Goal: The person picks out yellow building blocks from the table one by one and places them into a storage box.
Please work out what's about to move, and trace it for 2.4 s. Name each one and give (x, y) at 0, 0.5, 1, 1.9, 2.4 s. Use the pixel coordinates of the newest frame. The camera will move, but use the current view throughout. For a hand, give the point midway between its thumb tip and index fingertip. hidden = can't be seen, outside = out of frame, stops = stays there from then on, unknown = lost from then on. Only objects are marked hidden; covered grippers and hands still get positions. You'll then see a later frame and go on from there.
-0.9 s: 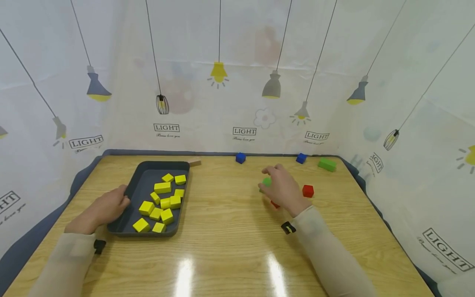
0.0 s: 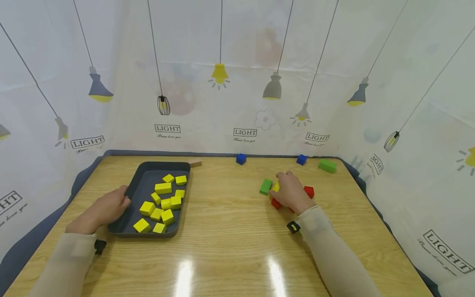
yellow building block: (277, 186) (276, 186) (270, 182) (214, 179) (168, 188)
right hand: (272, 182) (272, 183) (266, 178) (210, 175) (169, 184)

